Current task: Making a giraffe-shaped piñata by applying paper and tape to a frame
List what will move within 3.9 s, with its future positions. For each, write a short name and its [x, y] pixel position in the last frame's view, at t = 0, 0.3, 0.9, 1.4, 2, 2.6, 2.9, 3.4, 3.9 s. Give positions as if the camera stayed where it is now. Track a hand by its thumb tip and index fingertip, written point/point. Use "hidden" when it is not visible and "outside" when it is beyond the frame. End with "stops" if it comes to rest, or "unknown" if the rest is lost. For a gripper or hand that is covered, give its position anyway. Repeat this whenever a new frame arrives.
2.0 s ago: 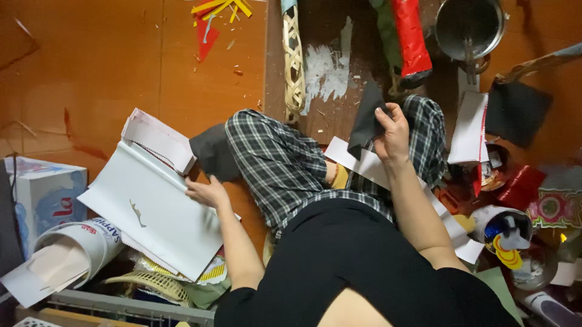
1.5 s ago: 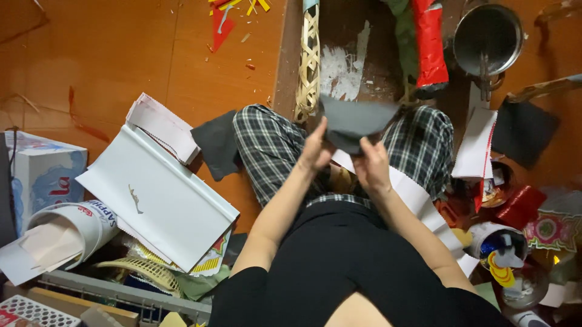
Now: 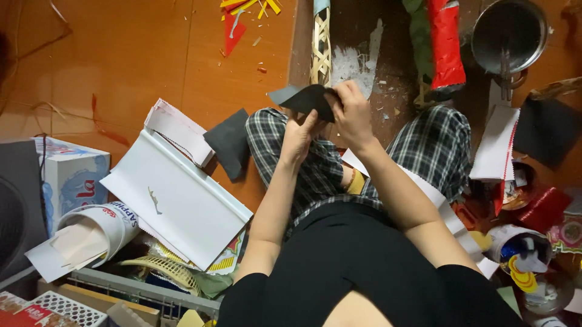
giraffe-shaped woven piñata frame: [418, 23] [418, 23] [420, 21] [417, 10] [416, 9] outside outside outside outside
black paper square: [305, 100] [306, 94] [329, 109] [335, 106] [324, 104] [316, 105] [315, 106] [317, 113] [323, 115]
long red paper strip with white back: [423, 191] [423, 191] [423, 191] [423, 191] [423, 191] [423, 191] [431, 202] [427, 208] [526, 131]
left hand: [318, 113]/[299, 99] [315, 96]/[311, 96] [335, 81]/[308, 61] [343, 84]/[310, 57] [340, 82]/[311, 65] [334, 80]/[323, 73] [331, 85]/[319, 73] [334, 90]/[321, 77] [335, 92]/[335, 79]
right hand: [326, 96]/[330, 95] [323, 85]/[328, 84] [333, 92]/[332, 88] [339, 139]/[338, 124] [331, 94]/[335, 85] [337, 98]/[330, 72] [362, 161]/[376, 152] [367, 149]/[370, 147] outside

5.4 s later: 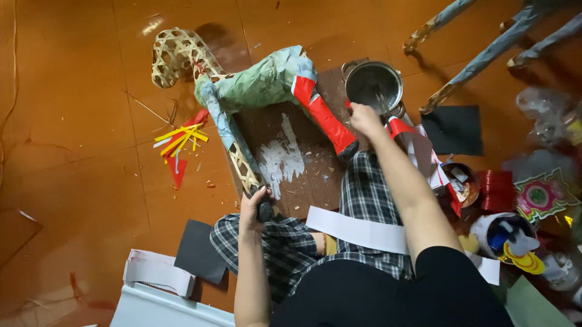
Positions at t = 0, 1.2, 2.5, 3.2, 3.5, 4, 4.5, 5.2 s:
giraffe-shaped woven piñata frame: [255, 85] [281, 115] [281, 115] [281, 115] [281, 115] [241, 86] [237, 84] [233, 90]
long red paper strip with white back: [405, 134] [327, 177] [315, 153] [308, 152] [306, 149] [310, 166] [307, 165] [247, 152]
left hand: [263, 189]/[256, 188] [241, 198]/[246, 197] [250, 197]/[241, 197] [253, 188]/[241, 181] [266, 179]/[250, 175] [243, 182]/[245, 176] [243, 190]/[219, 184] [253, 171]/[238, 160]
right hand: [355, 117]/[354, 111] [253, 210]/[238, 197] [268, 186]/[273, 182] [271, 183]/[275, 179] [270, 182]/[274, 193] [229, 180]/[248, 158] [238, 185]/[241, 178] [251, 170]/[248, 174]

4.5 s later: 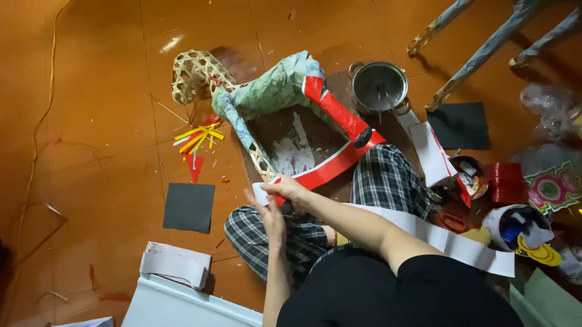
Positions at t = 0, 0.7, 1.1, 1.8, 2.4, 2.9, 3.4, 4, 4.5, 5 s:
giraffe-shaped woven piñata frame: [266, 91] [263, 96] [265, 96] [265, 98] [264, 101] [263, 97] [258, 98] [254, 107] [261, 125] [254, 124]
long red paper strip with white back: [327, 169] [272, 157] [275, 162] [309, 154] [294, 172] [254, 193] [264, 168] [277, 159] [283, 175] [271, 199]
left hand: [269, 191]/[245, 186] [278, 172]/[264, 161] [275, 179]/[267, 179] [285, 184]/[264, 181] [284, 185]/[271, 179] [252, 187]/[216, 190] [270, 169]/[246, 156] [274, 185]/[248, 185] [278, 192]/[256, 187] [276, 192]/[242, 188]
right hand: [263, 187]/[266, 181] [275, 172]/[273, 176] [274, 170]/[276, 174] [327, 130]/[339, 104] [254, 185]/[260, 179] [256, 175]/[260, 178] [267, 174]/[281, 172] [305, 142]/[296, 141] [280, 176]/[278, 174] [259, 179]/[268, 185]

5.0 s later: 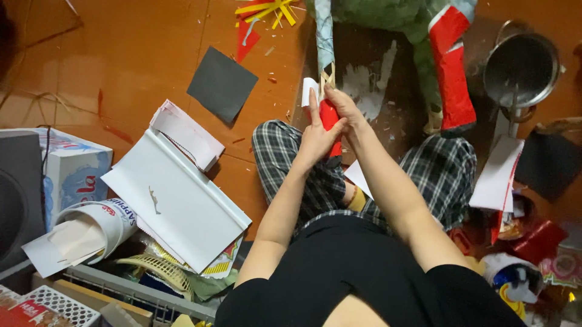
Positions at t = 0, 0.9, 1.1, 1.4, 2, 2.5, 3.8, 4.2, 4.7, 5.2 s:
giraffe-shaped woven piñata frame: [382, 13] [376, 18] [375, 17] [376, 16] [370, 7] outside [386, 1] outside outside outside
long red paper strip with white back: [329, 116] [329, 92] [330, 92] [322, 103] [317, 106] [318, 98] [328, 119] [321, 123] [314, 117] [321, 110]
thin glue applicator stick: [515, 100] [515, 100] [515, 100] [515, 100] [515, 100] [515, 100] [515, 100] [513, 98] [511, 95] [480, 99]
left hand: [345, 118]/[307, 87] [333, 92]/[313, 85] [336, 96]/[316, 85] [331, 102]/[315, 88] [297, 73]/[265, 49] [313, 64]/[296, 60] [323, 75]/[279, 50] [304, 74]/[281, 47] [305, 65]/[294, 51] [302, 60]/[300, 43]
right hand: [327, 84]/[331, 96] [340, 85]/[343, 97] [338, 92]/[338, 104] [321, 85]/[321, 92] [309, 82]/[323, 65] [328, 78]/[323, 71] [317, 55]/[314, 64] [376, 61]/[384, 44] [497, 112]/[503, 107] [478, 123]/[474, 116]

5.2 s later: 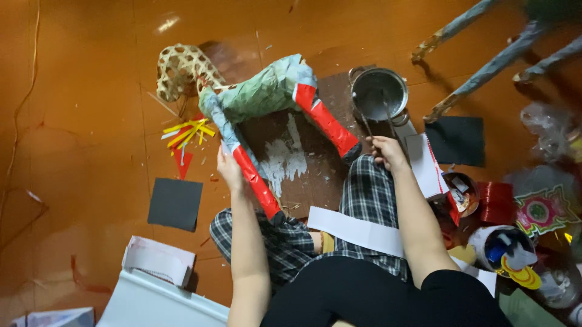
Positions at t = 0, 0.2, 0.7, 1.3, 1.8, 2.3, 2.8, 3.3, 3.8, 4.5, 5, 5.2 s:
giraffe-shaped woven piñata frame: [255, 94] [253, 95] [250, 96] [250, 96] [250, 96] [242, 92] [241, 92] [237, 96] [254, 97] [201, 115] [232, 103] [283, 142]
black paper square: [277, 218] [277, 218] [277, 218] [277, 218] [277, 218] [277, 218] [277, 218] [277, 218] [277, 178] [289, 197] [295, 208] [295, 208]
long red paper strip with white back: [256, 180] [256, 181] [264, 180] [261, 176] [261, 176] [264, 178] [258, 167] [261, 167] [250, 140] [279, 156] [294, 164] [294, 164]
thin glue applicator stick: [366, 125] [334, 134] [246, 157] [296, 119] [382, 110] stops
left hand: [227, 153]/[222, 144] [227, 150]/[223, 142] [224, 157]/[227, 146] [210, 161]/[226, 143] [212, 157]/[230, 140] [222, 142]/[230, 132] [251, 156]/[243, 157] [256, 171]/[250, 169] [282, 183]/[275, 177] [304, 146]/[273, 128] [194, 214]/[199, 213] [187, 221]/[175, 235]
right hand: [373, 139]/[369, 136] [380, 125]/[372, 123] [281, 167]/[271, 161] [313, 126]/[299, 115] [304, 123]/[303, 116] [235, 144]/[244, 144] [229, 131]/[234, 132] [243, 122]/[237, 145] [254, 147]/[250, 145] [291, 188]/[286, 181] [340, 176]/[336, 173] [335, 200]/[338, 201]

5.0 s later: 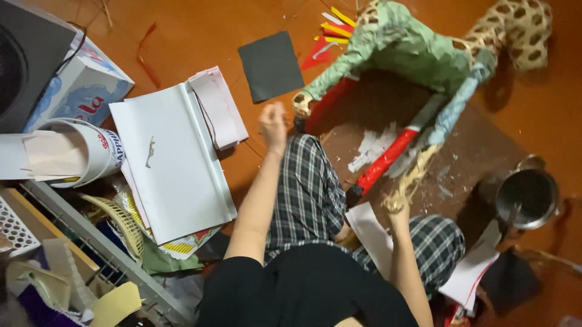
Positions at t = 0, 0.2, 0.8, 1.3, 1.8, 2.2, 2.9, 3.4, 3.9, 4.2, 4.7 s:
giraffe-shaped woven piñata frame: [423, 56] [428, 144] stops
black paper square: [271, 66] [271, 66] [251, 105] [312, 156] [325, 171] [335, 188] [388, 204] stops
red-handled scissors: hidden hidden hidden [420, 317] [420, 317] [420, 317] [420, 317] [420, 317] [434, 326] outside [398, 278]
left hand: [285, 103]/[288, 105] [266, 95]/[248, 95] [246, 121]/[242, 117] [282, 164]/[279, 159] [296, 170]/[298, 159] [318, 178]/[321, 166] [344, 183]/[351, 168] [366, 189]/[364, 192] [373, 194]/[375, 193] [374, 188]/[374, 191] [367, 184]/[365, 190]
right hand: [396, 197]/[395, 191] [373, 209]/[374, 211] [355, 197]/[357, 200] [375, 206]/[367, 201] [378, 213]/[373, 209] [353, 199]/[352, 194] [405, 239]/[412, 232] [408, 319]/[408, 314] [416, 323]/[421, 323] outside [370, 285]/[368, 270]

